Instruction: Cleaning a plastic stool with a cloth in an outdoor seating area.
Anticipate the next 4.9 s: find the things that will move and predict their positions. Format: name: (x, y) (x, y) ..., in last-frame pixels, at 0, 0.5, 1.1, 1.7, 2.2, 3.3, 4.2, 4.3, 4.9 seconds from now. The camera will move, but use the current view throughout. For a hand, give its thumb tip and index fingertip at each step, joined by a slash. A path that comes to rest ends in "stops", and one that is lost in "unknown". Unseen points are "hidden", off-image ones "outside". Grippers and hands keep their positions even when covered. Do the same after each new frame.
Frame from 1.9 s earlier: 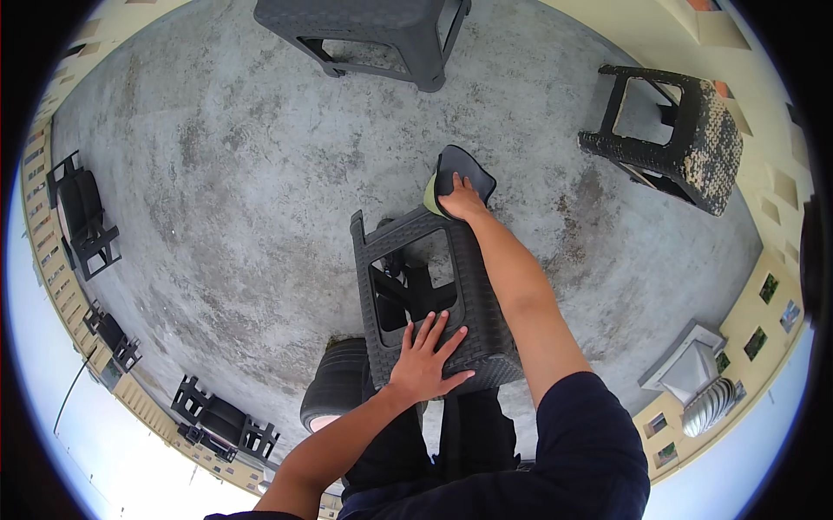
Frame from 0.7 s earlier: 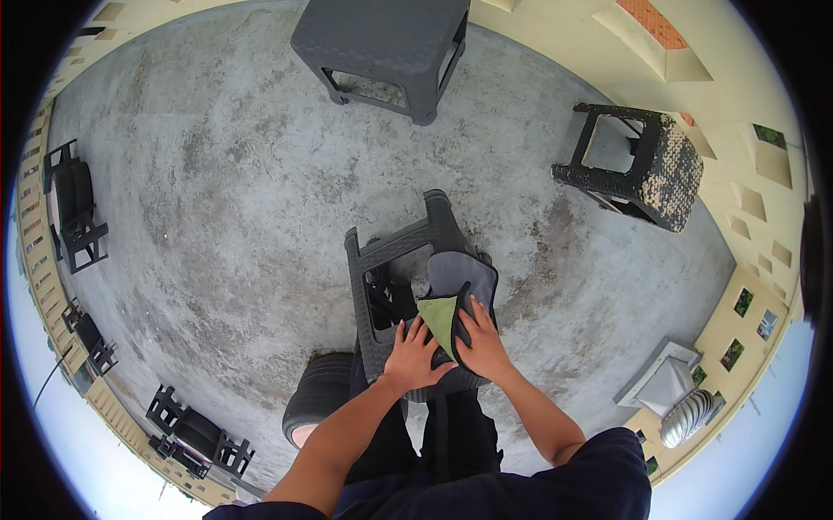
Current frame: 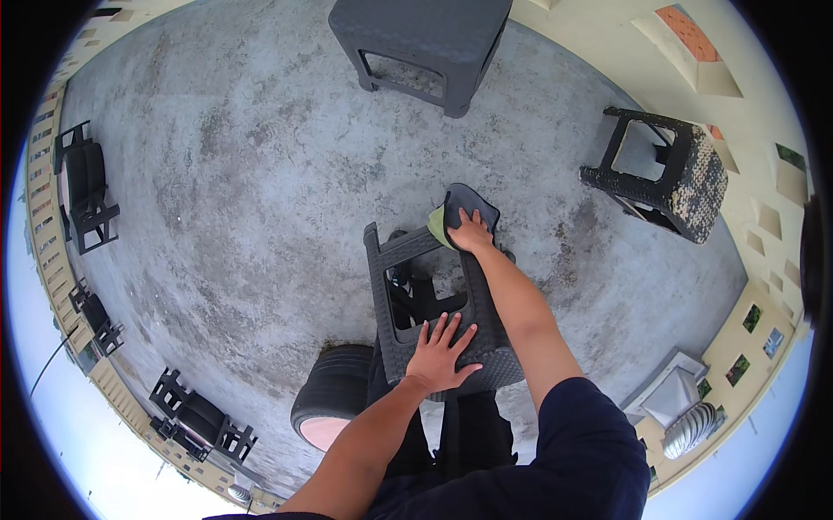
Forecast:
green and gray cloth: (462, 214) (483, 294) (460, 199) (463, 196) (469, 292) (456, 207) (468, 231) (471, 264) (486, 263)
left hand: (479, 365)/(474, 324) (479, 366)/(469, 331) (481, 373)/(476, 337) (479, 374)/(473, 339) (476, 368)/(468, 335) (477, 374)/(468, 340) (480, 368)/(471, 335) (481, 366)/(473, 332) (478, 354)/(472, 319)
right hand: (447, 230)/(462, 208) (480, 332)/(490, 297) (449, 203)/(468, 187) (457, 204)/(478, 192) (478, 340)/(490, 298) (448, 204)/(459, 196) (466, 248)/(473, 229) (476, 282)/(481, 260) (478, 268)/(493, 239)

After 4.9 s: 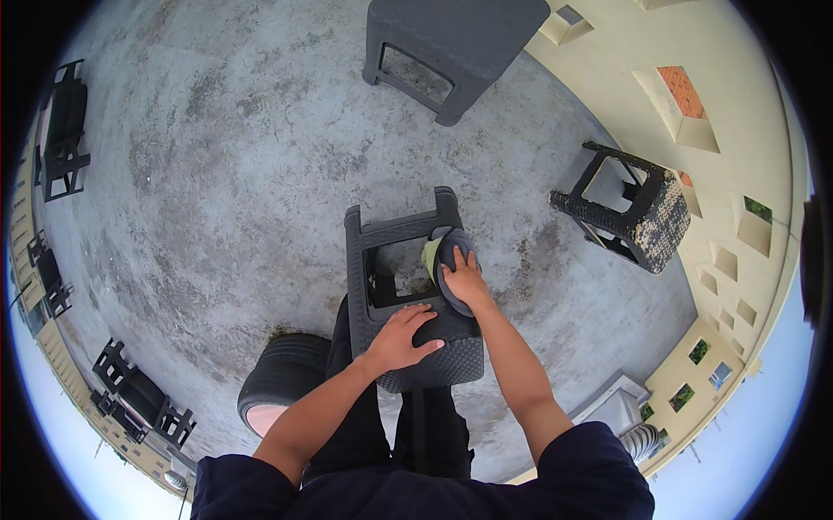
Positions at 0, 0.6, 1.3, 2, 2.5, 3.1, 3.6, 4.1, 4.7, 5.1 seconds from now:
dark gray woven-pattern plastic stool: (414, 292) (423, 281) (410, 262) (440, 253) (436, 252) (421, 254) (428, 253) stops
green and gray cloth: (449, 265) (463, 267) (460, 266) (438, 204) (460, 216) (445, 204) (455, 214) (440, 195) (480, 242) (440, 192)
left hand: (442, 348)/(436, 315) (424, 299)/(396, 275) (405, 266)/(396, 250) (412, 258)/(409, 246) (407, 269)/(404, 255) (383, 283)/(380, 269) (398, 283)/(394, 269) (400, 283)/(395, 269) (405, 282)/(400, 267) (396, 280)/(395, 265)
right hand: (442, 269)/(458, 244) (464, 272)/(487, 246) (452, 269)/(467, 264) (432, 185)/(435, 176) (472, 222)/(474, 224) (432, 211)/(438, 196) (455, 221)/(460, 213) (430, 186)/(435, 178) (476, 243)/(476, 235) (424, 187)/(430, 173)

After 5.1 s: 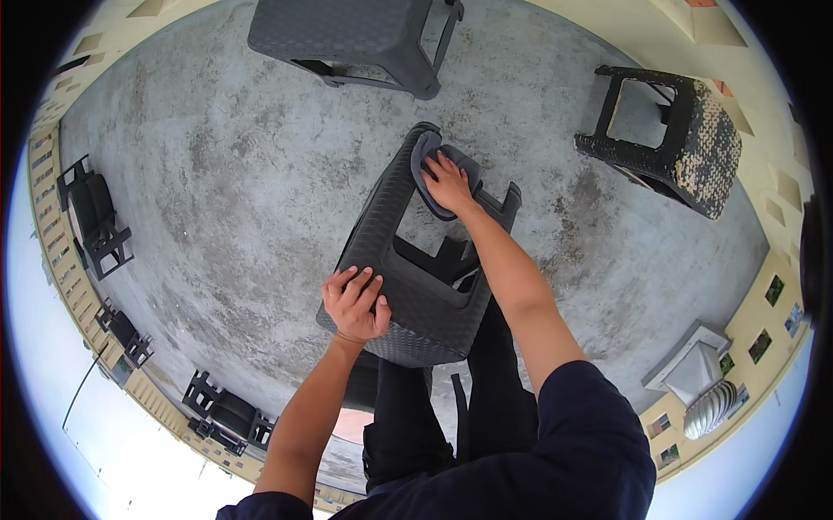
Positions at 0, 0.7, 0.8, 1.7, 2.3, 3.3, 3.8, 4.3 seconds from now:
dark gray woven-pattern plastic stool: (416, 253) (415, 255) (403, 259) (404, 260) (404, 266) stops
green and gray cloth: (441, 174) (502, 209) (478, 196) (495, 203) (396, 175) (410, 149) (418, 145) (426, 148)
left hand: (383, 296)/(380, 280) (383, 296)/(380, 281) (373, 301)/(369, 286) (391, 296)/(388, 281) (395, 297)/(392, 280) (386, 310)/(385, 292) (395, 312)/(395, 293) (405, 313)/(405, 295)
right hand: (420, 174)/(426, 155) (491, 213)/(495, 196) (456, 203)/(462, 187) (480, 209)/(487, 195) (377, 215)/(379, 212) (399, 171)/(402, 160) (405, 164)/(419, 141) (412, 162)/(421, 149)

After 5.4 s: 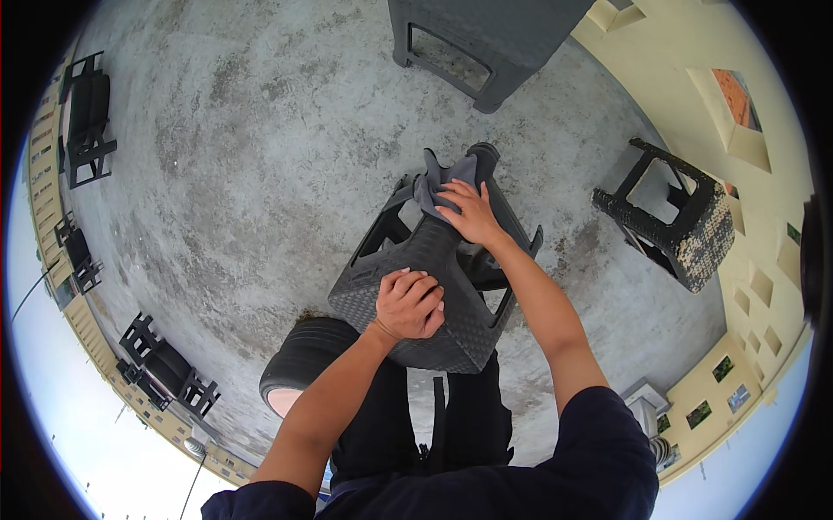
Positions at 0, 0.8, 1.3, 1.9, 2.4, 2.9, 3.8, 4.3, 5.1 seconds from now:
dark gray woven-pattern plastic stool: (436, 270) (436, 272) (449, 266) (454, 269) (455, 269) (448, 271) (456, 266) (439, 264) (442, 267)
green and gray cloth: (446, 183) (509, 291) (481, 323) (506, 235) (431, 245) (485, 311) (416, 238) (474, 154) (513, 236)
left hand: (438, 303)/(441, 292) (439, 296)/(437, 279) (419, 289)/(418, 274) (413, 288)/(410, 269) (404, 283)/(403, 257) (414, 289)/(416, 268) (410, 295)/(404, 259) (426, 310)/(420, 281) (421, 305)/(416, 283)
right hand: (437, 211)/(439, 197) (488, 322)/(502, 302) (444, 356)/(469, 336) (490, 257)/(511, 237) (411, 305)/(414, 265) (462, 336)/(476, 310) (418, 283)/(413, 252) (460, 150)/(471, 140) (504, 238)/(512, 230)

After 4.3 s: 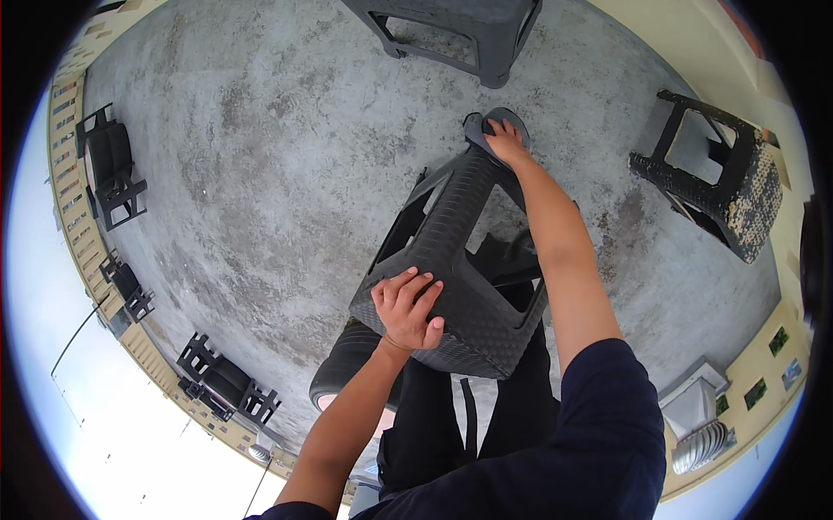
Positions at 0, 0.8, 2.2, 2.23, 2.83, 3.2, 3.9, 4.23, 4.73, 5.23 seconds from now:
dark gray woven-pattern plastic stool: (456, 263) (460, 266) (457, 265) (459, 265) (461, 264) (477, 259) (509, 230) (511, 226) (506, 237) (494, 227)
green and gray cloth: (496, 134) (552, 218) (490, 131) (495, 130) (451, 169) (484, 158) (544, 350) (537, 250) (520, 164) (536, 256)
left hand: (444, 314)/(438, 283) (440, 309)/(435, 285) (439, 300)/(434, 280) (444, 302)/(440, 281) (461, 293)/(458, 273) (500, 219)/(499, 209) (521, 146)/(516, 139) (458, 204)/(439, 187) (462, 217)/(430, 191) (495, 212)/(452, 176)
right hand: (479, 133)/(491, 119) (542, 221)/(551, 211) (465, 141)/(490, 124) (467, 140)/(493, 123) (443, 209)/(454, 189) (501, 196)/(495, 182) (578, 349)/(593, 318) (522, 271)/(547, 232) (519, 152)/(540, 144) (509, 280)/(532, 244)

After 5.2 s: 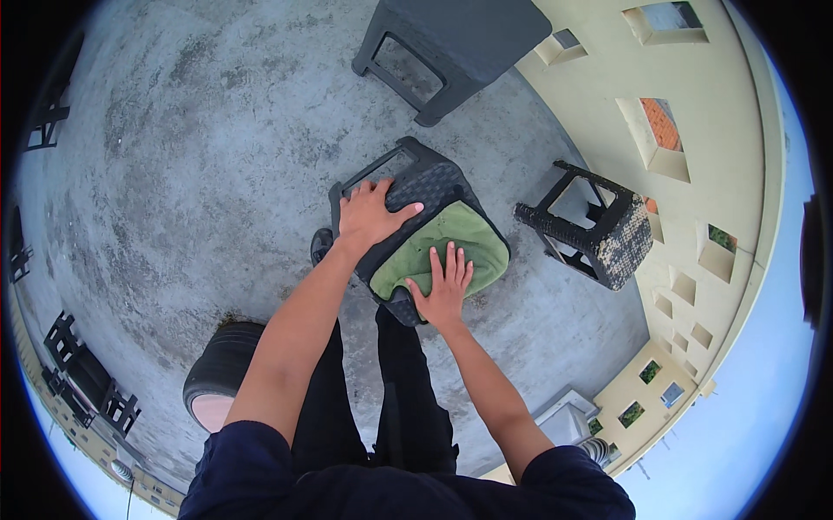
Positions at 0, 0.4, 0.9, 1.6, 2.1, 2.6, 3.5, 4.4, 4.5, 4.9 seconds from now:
dark gray woven-pattern plastic stool: (414, 226) (410, 234) (405, 272) (418, 270) (429, 270) (437, 272) (430, 289) (423, 288) (425, 289) (420, 281)
green and gray cloth: (442, 256) (463, 213) (459, 279) (476, 278) (415, 283) (432, 302) (413, 242) (441, 231) (460, 228) (424, 236)
left hand: (420, 213)/(385, 180) (419, 207)/(389, 181) (425, 299)/(404, 264) (431, 328)/(439, 298) (373, 306)/(369, 299) (376, 264)/(395, 273) (369, 291)/(388, 294) (365, 291)/(387, 294) (367, 291)/(388, 293) (359, 267)/(381, 270)
right hand: (416, 275)/(441, 246) (457, 201)/(482, 191) (456, 277)/(474, 262) (454, 285)/(460, 267) (384, 291)/(390, 266) (405, 316)/(411, 293) (409, 219)/(418, 206) (414, 222)/(424, 212) (437, 221)/(447, 212) (433, 229)/(441, 227)

